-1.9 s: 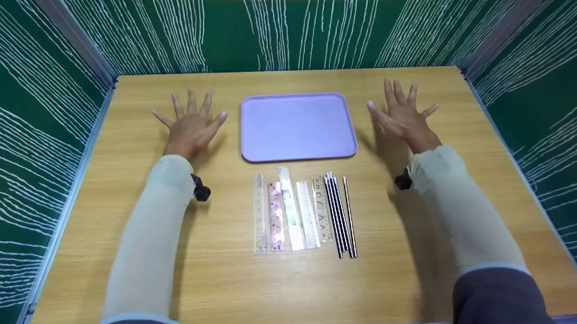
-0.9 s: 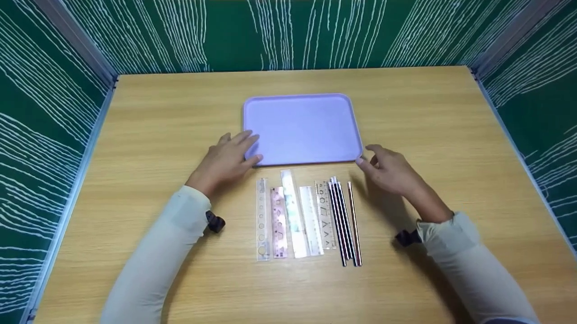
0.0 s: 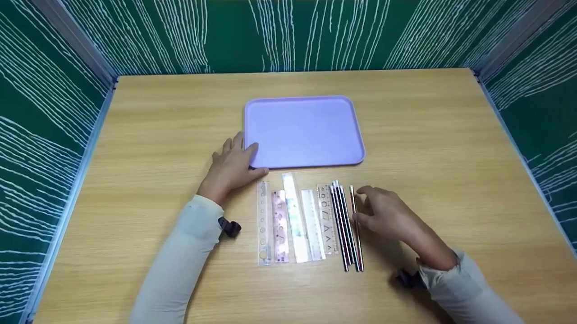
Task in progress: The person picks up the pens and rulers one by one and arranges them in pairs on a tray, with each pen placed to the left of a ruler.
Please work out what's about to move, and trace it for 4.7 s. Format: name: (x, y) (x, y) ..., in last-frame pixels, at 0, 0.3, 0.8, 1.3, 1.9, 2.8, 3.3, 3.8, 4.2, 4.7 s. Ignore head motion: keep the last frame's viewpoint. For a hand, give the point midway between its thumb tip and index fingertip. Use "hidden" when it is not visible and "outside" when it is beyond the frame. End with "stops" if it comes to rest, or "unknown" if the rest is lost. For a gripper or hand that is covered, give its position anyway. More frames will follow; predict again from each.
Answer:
red pencil: (357, 228) (357, 228) (357, 227) (360, 228) (360, 222) (340, 194) (323, 175) (304, 161) (290, 152) (275, 143)
right hand: (367, 202) (365, 207) (365, 210) (369, 210) (367, 204) (348, 179) (332, 160) (313, 147) (299, 139) (284, 130)

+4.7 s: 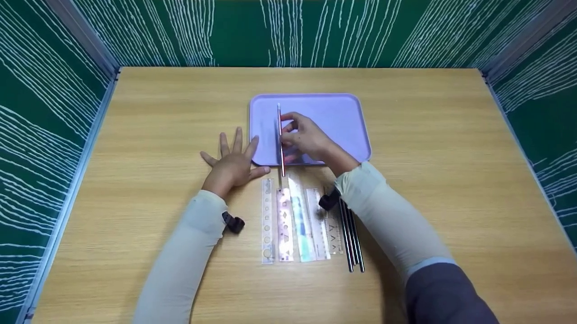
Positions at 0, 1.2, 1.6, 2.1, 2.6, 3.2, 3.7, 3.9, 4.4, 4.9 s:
red pencil: (281, 140) (265, 131) (263, 133) stops
right hand: (290, 127) (276, 120) (276, 122) (275, 123) (276, 124) (288, 125) (305, 142) (313, 149) (325, 171) (336, 189)

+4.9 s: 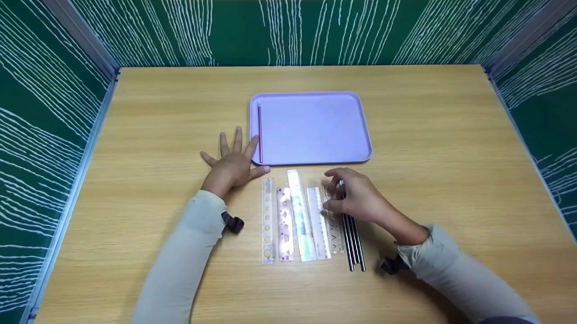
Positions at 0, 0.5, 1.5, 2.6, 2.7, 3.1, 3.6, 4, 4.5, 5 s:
clear ruler with shape cutouts: (334, 220) (334, 220) (333, 217) (329, 217) (329, 217) (329, 217) (329, 213) (325, 213) (322, 205) (323, 195)
dark blue pencil: (356, 229) (365, 231) (437, 210) stops
right hand: (337, 188) (344, 190) (340, 195) (334, 197) (334, 197) (333, 196) (332, 193) (330, 189) (330, 179) (331, 167)

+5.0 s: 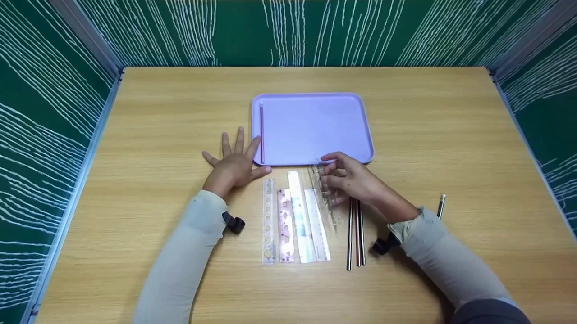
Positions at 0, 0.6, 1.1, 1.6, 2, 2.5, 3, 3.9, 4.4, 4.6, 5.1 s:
clear ruler with shape cutouts: (325, 196) (319, 187) (311, 176) (302, 165) (294, 156) (287, 146) (282, 136) (275, 132) (273, 134) stops
right hand: (332, 168) (331, 169) (321, 157) (313, 148) (308, 140) (301, 129) (296, 119) (290, 117) (291, 120) (291, 121) (289, 125)

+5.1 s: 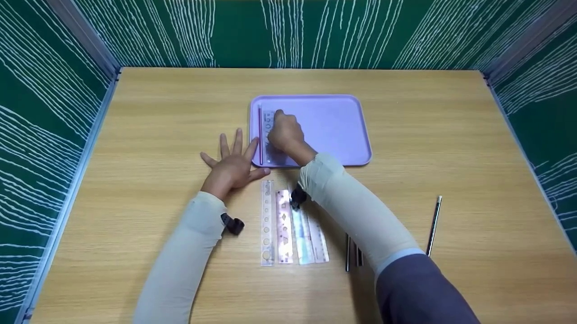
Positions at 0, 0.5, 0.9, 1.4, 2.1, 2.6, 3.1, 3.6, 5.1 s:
dark blue pencil: (433, 233) (433, 233) (433, 233) (433, 233) (433, 233) (438, 241) (429, 238) (418, 228) (373, 189)
right hand: (287, 126) (293, 120) (316, 131) (365, 149) (429, 169) (448, 198) (434, 201) (420, 196) (380, 163)

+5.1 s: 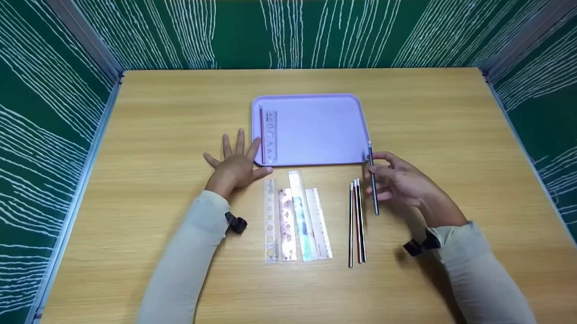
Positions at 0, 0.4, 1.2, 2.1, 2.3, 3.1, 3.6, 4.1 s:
dark blue pencil: (373, 178) (361, 168) (337, 159) (315, 143) (308, 141) (287, 131) (282, 130) (282, 132)
right hand: (381, 160) (371, 157) (347, 149) (324, 134) (318, 131) (297, 123) (294, 123) (293, 125)

